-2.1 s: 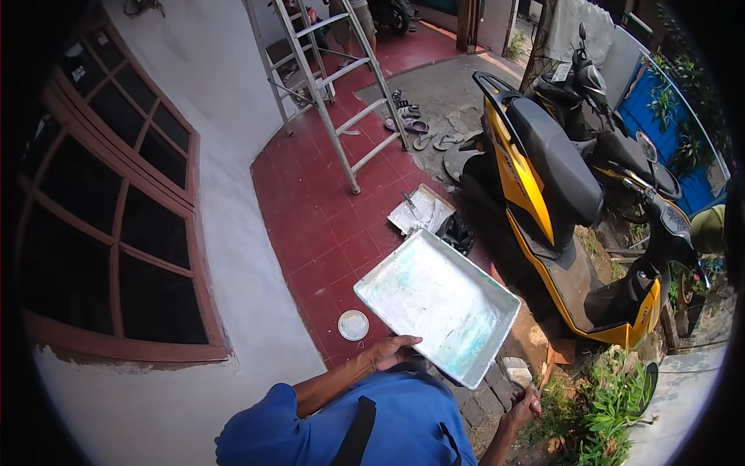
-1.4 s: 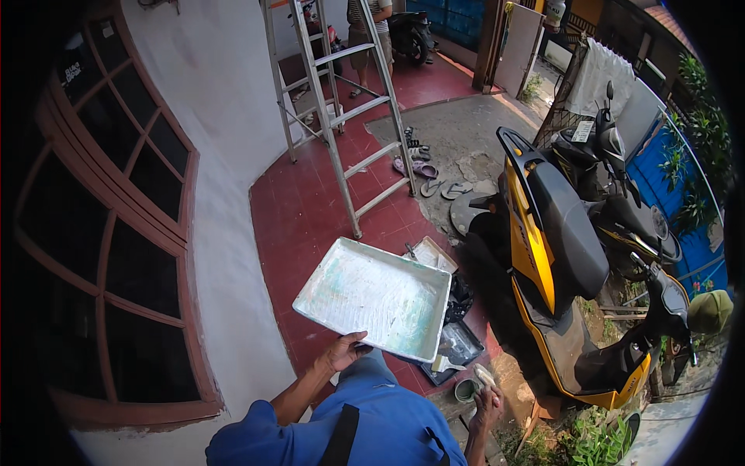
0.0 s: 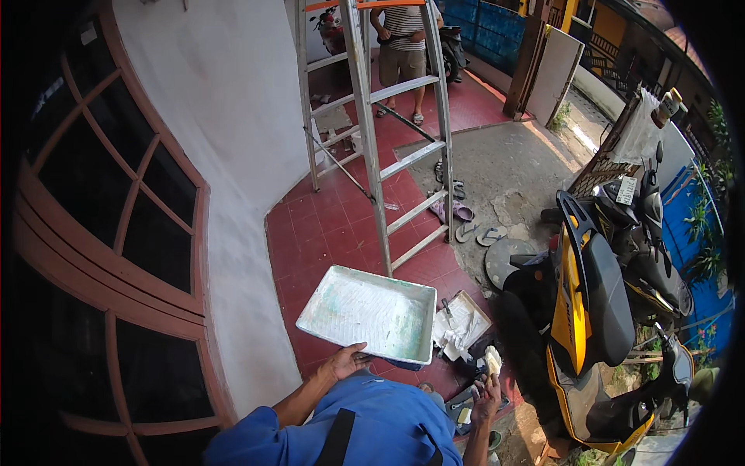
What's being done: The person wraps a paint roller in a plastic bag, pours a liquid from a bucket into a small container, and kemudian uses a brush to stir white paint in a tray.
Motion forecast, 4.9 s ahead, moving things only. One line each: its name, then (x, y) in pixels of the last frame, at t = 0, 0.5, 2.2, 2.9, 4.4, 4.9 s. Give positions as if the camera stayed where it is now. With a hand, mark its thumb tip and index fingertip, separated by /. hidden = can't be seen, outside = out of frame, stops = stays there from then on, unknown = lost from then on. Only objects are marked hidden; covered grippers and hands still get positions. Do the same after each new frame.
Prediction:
white paint tray with green stains: (368, 313) (368, 301) (397, 306) (421, 315) stops
paintbrush with orange-tipped wooden handle: (492, 366) (459, 353) (466, 315) stops
paint-covered plastic bag: (463, 326) (463, 326) (463, 326) (478, 329) (458, 321) (441, 321)
left hand: (364, 340)/(369, 341) (352, 328)/(356, 329) (378, 322)/(376, 324) (406, 319)/(406, 321) (441, 327)/(438, 325) (429, 327)/(428, 322)
right hand: (490, 380)/(494, 370) (452, 397)/(458, 389) (473, 312)/(470, 313) (476, 319)/(480, 320) (470, 328)/(467, 328) (451, 325)/(448, 326)

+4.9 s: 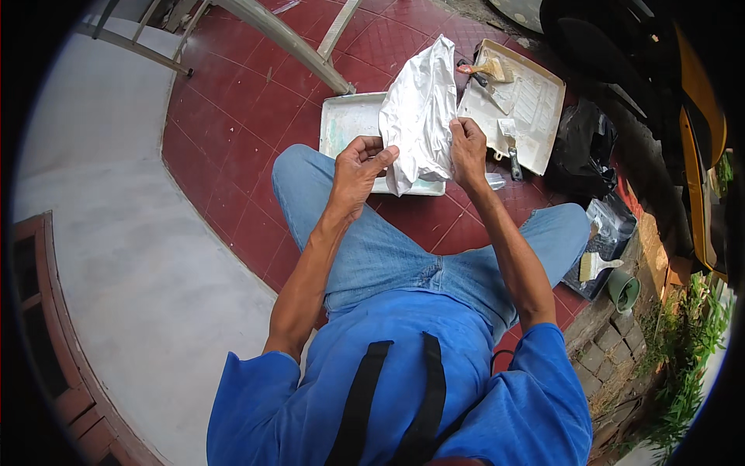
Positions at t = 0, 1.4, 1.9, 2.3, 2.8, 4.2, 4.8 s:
paint-covered plastic bag: (419, 116) (433, 143) (425, 133) (432, 117) (426, 124) (395, 162) (397, 188)
left hand: (398, 148)/(391, 136) (415, 116)/(402, 108) (408, 96)/(400, 94) (424, 103)/(410, 78) (416, 98)/(404, 95) (396, 158)/(390, 148) (421, 167)/(420, 177)
right hand: (455, 118)/(449, 125) (461, 127)/(462, 134) (454, 129)/(457, 112) (460, 109)/(457, 101) (419, 136)/(429, 91) (403, 140)/(393, 141) (393, 179)/(406, 174)

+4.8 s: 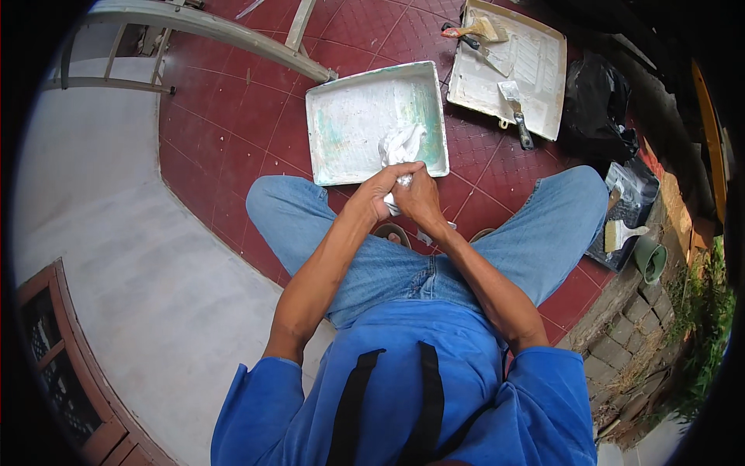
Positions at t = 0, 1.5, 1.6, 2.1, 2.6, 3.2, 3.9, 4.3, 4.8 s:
paint-covered plastic bag: (398, 186) (380, 202) (379, 201) (378, 202) (375, 203) (387, 182) (430, 164) (481, 158) (487, 167)
left hand: (420, 161)/(422, 169) (398, 153)/(399, 155) (399, 151)/(401, 157) (396, 147)/(400, 156) (393, 144)/(398, 152) (370, 128)/(380, 132) (409, 140)/(412, 135) (469, 145)/(469, 139) (475, 153)/(473, 147)
right hand: (392, 177)/(407, 169) (382, 226)/(396, 212) (380, 228)/(393, 213) (377, 236)/(387, 219) (377, 235)/(388, 216) (395, 211)/(409, 205) (442, 198)/(456, 184) (490, 177)/(500, 168) (497, 162)/(495, 156)

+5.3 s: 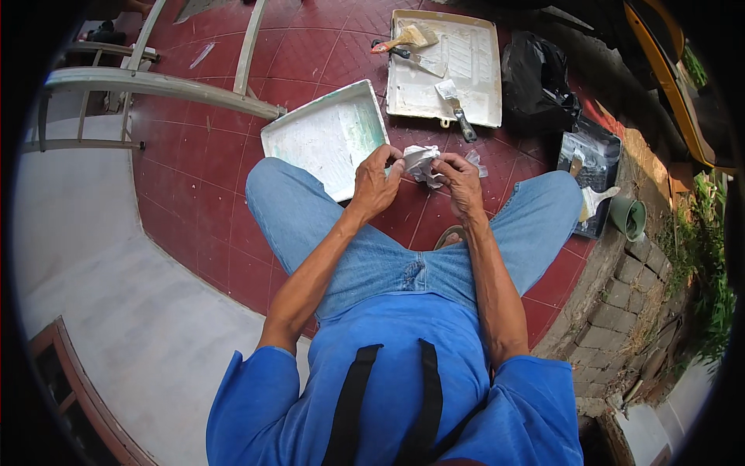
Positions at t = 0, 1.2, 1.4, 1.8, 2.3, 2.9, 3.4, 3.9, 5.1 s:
paint-covered plastic bag: (421, 164) (404, 161) (406, 159) (409, 155) (408, 160) (412, 161) (407, 163) stops
left hand: (400, 157)/(397, 155) (395, 161)/(395, 156) (390, 161)/(389, 156) (390, 152)/(391, 145) (396, 148)/(402, 138) (397, 150)/(400, 141) (394, 147)/(394, 143) (395, 156)/(400, 145) (390, 154)/(389, 148)
right hand: (435, 158)/(434, 155) (417, 158)/(415, 154) (423, 154)/(421, 150) (428, 153)/(425, 149) (424, 154)/(422, 148) (420, 147)/(418, 145) (419, 160)/(418, 153) (409, 161)/(409, 152) (421, 158)/(421, 157)

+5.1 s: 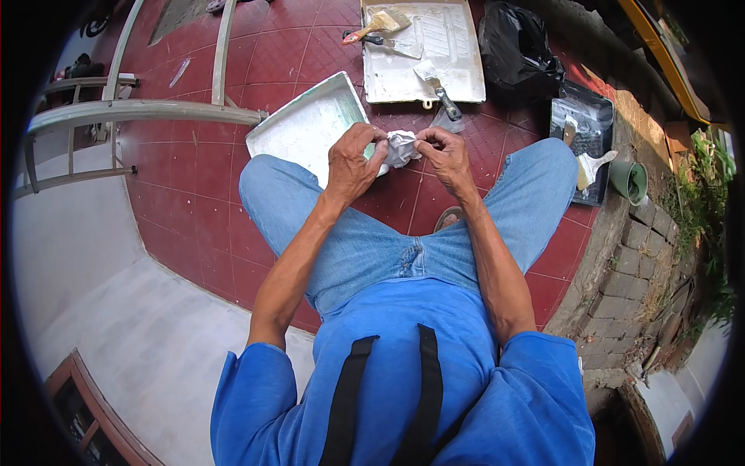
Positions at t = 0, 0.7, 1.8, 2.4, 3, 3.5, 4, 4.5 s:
right hand: (415, 139)/(416, 139) (429, 130)/(428, 123) (409, 143)/(409, 141) (409, 143)/(409, 141) (410, 143)/(410, 140) (413, 142)/(416, 139) (418, 140)/(417, 140) (411, 143)/(411, 142)

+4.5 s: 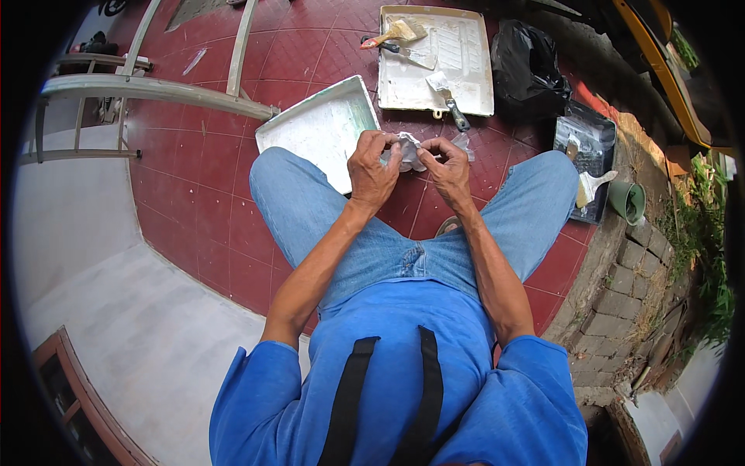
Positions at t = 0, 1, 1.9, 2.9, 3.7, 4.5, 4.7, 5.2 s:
paint-covered plastic bag: (409, 153) (434, 143) (430, 137) (574, 137) hidden (717, 239) (705, 228) (685, 217)
small green bucket: (629, 200) (629, 200) (622, 205) (638, 258) (693, 373) (712, 300) (707, 275) (697, 233)
left hand: (399, 144)/(396, 137) (404, 124)/(405, 122) (389, 117)/(389, 113) (537, 93)/(550, 90) unknown
right hand: (423, 147)/(422, 146) (620, 182)/(616, 179) (619, 212)/(617, 209) (634, 283)/(630, 275) (683, 397)/(681, 388) (710, 314)/(708, 310) (707, 290)/(705, 286) (699, 249)/(696, 246)

